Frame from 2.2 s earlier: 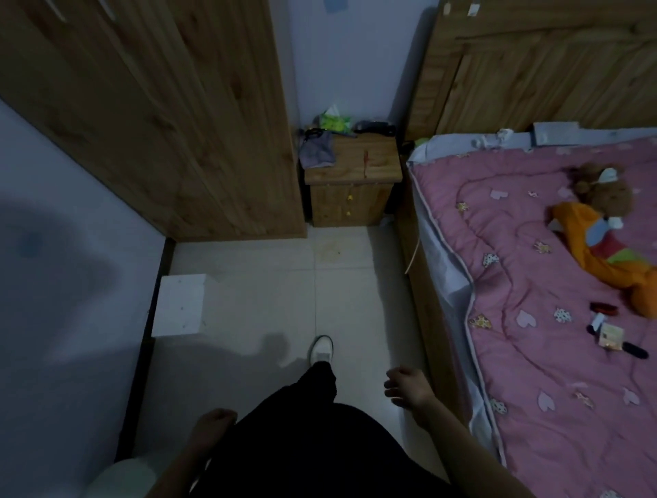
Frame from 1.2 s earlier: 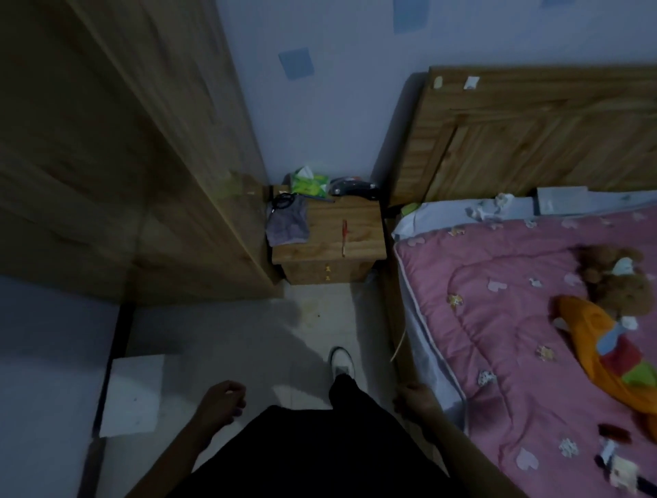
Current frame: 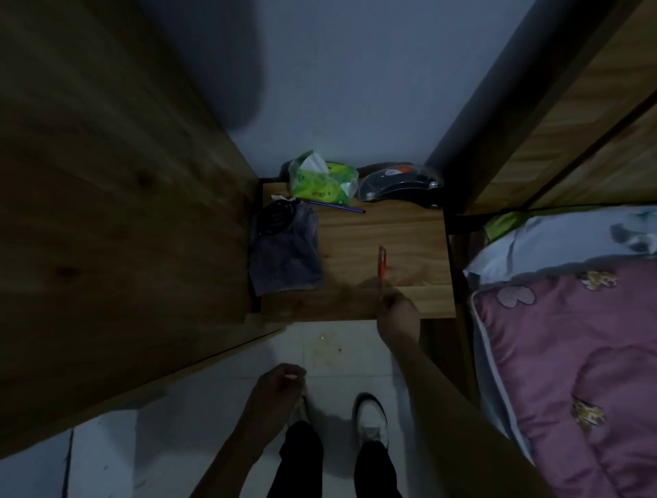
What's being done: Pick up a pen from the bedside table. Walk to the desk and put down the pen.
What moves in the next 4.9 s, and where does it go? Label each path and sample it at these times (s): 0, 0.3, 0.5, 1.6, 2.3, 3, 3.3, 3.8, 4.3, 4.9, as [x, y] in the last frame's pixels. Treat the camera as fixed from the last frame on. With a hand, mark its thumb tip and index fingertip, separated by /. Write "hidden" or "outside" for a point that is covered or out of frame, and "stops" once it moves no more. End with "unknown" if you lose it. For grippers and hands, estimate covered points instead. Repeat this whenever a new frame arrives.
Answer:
red pen: [382, 273] [383, 272] [386, 276] outside outside outside outside outside hidden hidden
left hand: [299, 377]/[309, 377] [301, 369]/[308, 367] [298, 370]/[306, 369] outside outside outside outside outside outside unknown
right hand: [381, 295]/[380, 306] [378, 290]/[381, 292] [381, 298]/[380, 301] outside outside outside outside outside unknown

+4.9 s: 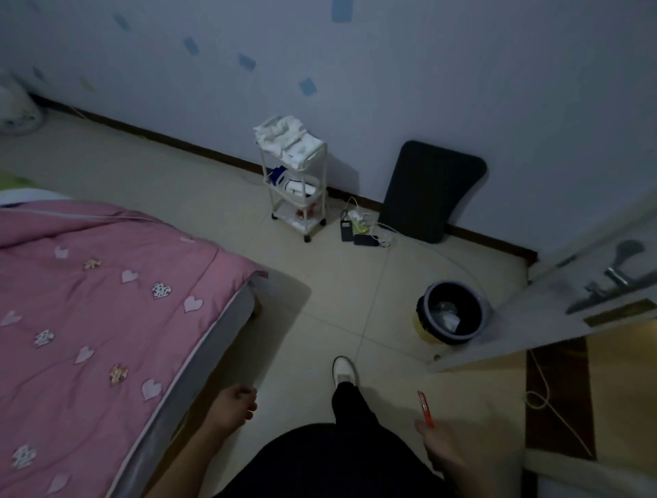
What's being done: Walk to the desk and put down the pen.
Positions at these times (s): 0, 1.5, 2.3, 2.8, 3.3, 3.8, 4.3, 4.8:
red pen: [426, 413] [291, 140] [170, 91] [131, 66] [64, 59] outside outside outside
left hand: [248, 399]/[254, 399] [191, 184]/[196, 179] [122, 152]/[126, 145] [43, 107]/[46, 103] outside outside outside outside
right hand: [418, 426]/[422, 444] [293, 147]/[295, 151] [171, 95]/[177, 99] [132, 70]/[125, 69] [63, 60]/[60, 63] outside outside outside

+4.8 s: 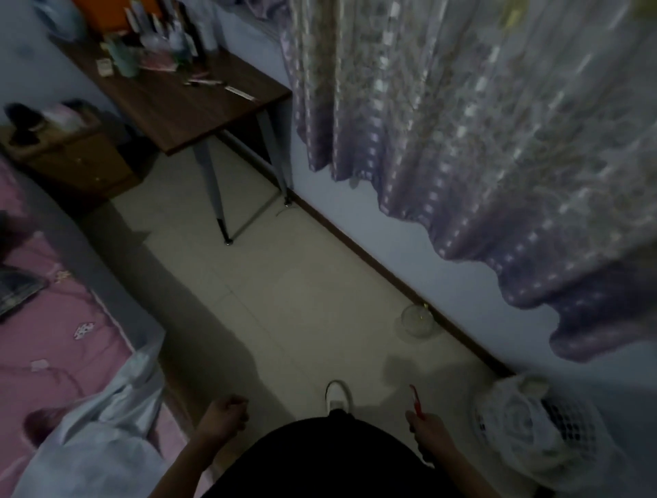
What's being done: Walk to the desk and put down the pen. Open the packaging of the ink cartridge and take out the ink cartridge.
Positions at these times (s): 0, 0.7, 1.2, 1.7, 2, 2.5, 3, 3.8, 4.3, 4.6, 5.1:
red pen: [418, 406] [355, 236] [339, 180] [285, 129] [248, 107] [224, 89] [200, 80] [191, 83] [191, 82] [192, 84] [185, 70]
left hand: [238, 410]/[245, 410] [245, 298]/[250, 299] [230, 190]/[234, 191] [212, 181]/[217, 183] [201, 169]/[206, 170] [169, 127]/[174, 126] [190, 81]/[194, 86] [185, 81]/[192, 87] [188, 75]/[192, 86] [187, 77]/[193, 90] [180, 64]/[191, 76]
right hand: [408, 418]/[410, 438] [353, 245]/[355, 251] [337, 186]/[339, 189] [286, 135]/[287, 139] [249, 115]/[252, 115] [219, 92]/[223, 99] [192, 77]/[192, 80] [182, 77]/[189, 81] [182, 78]/[185, 82] [186, 82]/[187, 86] [179, 71]/[182, 64]

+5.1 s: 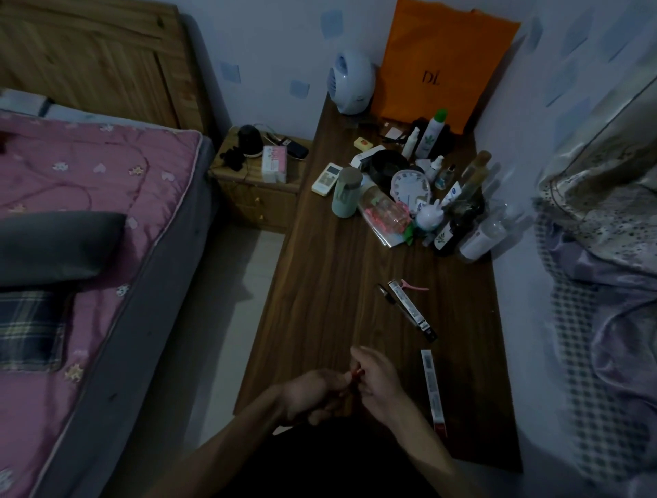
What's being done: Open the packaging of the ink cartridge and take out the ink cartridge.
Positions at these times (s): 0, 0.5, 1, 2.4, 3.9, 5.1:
red pen: [355, 377] [358, 369] [345, 372] [303, 367] [336, 366] [335, 367]
left hand: [354, 369]/[354, 394] [354, 362]/[354, 390] [343, 365]/[340, 388] [308, 364]/[309, 393] [338, 361]/[336, 384] [334, 366]/[322, 395]
right hand: [352, 351]/[359, 363] [354, 335]/[354, 346] [346, 347]/[343, 363] [336, 368]/[346, 373] [339, 353]/[343, 352] [349, 354]/[348, 343]

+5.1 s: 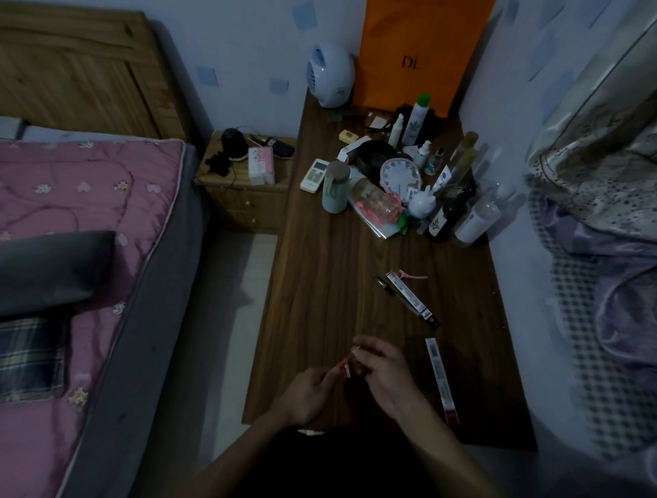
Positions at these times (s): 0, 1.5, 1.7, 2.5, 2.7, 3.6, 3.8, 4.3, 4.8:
red pen: [339, 367] [323, 365] [321, 363] [344, 378] [339, 384] [323, 367] [328, 369] stops
thin red ink cartridge: hidden [333, 352] [333, 348] [360, 363] [379, 366] [389, 373] [381, 372] stops
left hand: [338, 366]/[328, 396] [319, 373]/[326, 395] [318, 370]/[325, 392] [341, 375]/[337, 400] [339, 377]/[338, 405] [321, 367]/[316, 376] [325, 372]/[317, 370] [326, 371]/[318, 359] [330, 369]/[319, 362]
right hand: [353, 352]/[350, 341] [355, 376]/[356, 366] [356, 371]/[358, 357] [362, 336]/[348, 358] [406, 325]/[392, 342] [386, 365]/[382, 368] [371, 372]/[376, 367] [370, 371]/[377, 375] [372, 373]/[375, 375]

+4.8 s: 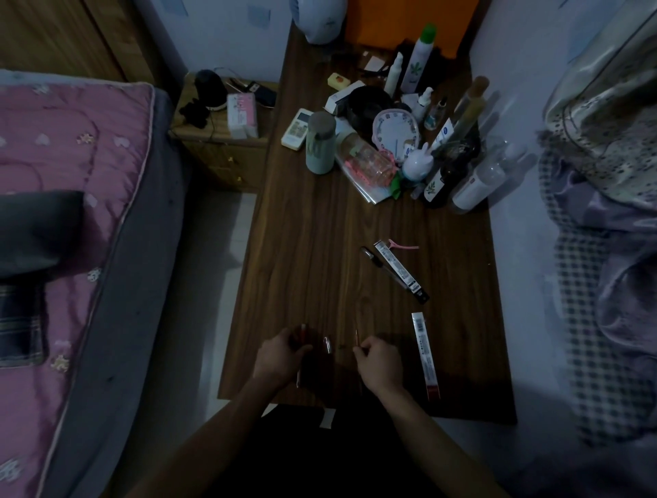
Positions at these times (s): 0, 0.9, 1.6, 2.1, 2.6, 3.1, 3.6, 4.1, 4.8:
red pen: [301, 355] [335, 365] [335, 365] [335, 365] [335, 365] [335, 365] [335, 365] [335, 365] hidden
thin red ink cartridge: [358, 351] [365, 381] stops
long white and red ink cartridge package: [425, 356] [423, 350] [406, 371] [369, 377] [345, 392] [371, 368] [343, 385] [343, 384] [343, 366]
left hand: [310, 345]/[299, 337] [308, 361]/[308, 370] [347, 368]/[351, 369] [362, 337]/[374, 341] [373, 331]/[383, 355] [383, 356]/[373, 381] [387, 374]/[376, 379] [389, 381]/[378, 367] [365, 376]/[371, 355]
right hand: [354, 348]/[357, 350] [422, 354]/[431, 354] [401, 370]/[402, 369] [366, 381]/[365, 374] [395, 358]/[393, 356] [397, 369]/[386, 364] [384, 366]/[385, 364] [386, 365]/[391, 366] [392, 361]/[384, 361]

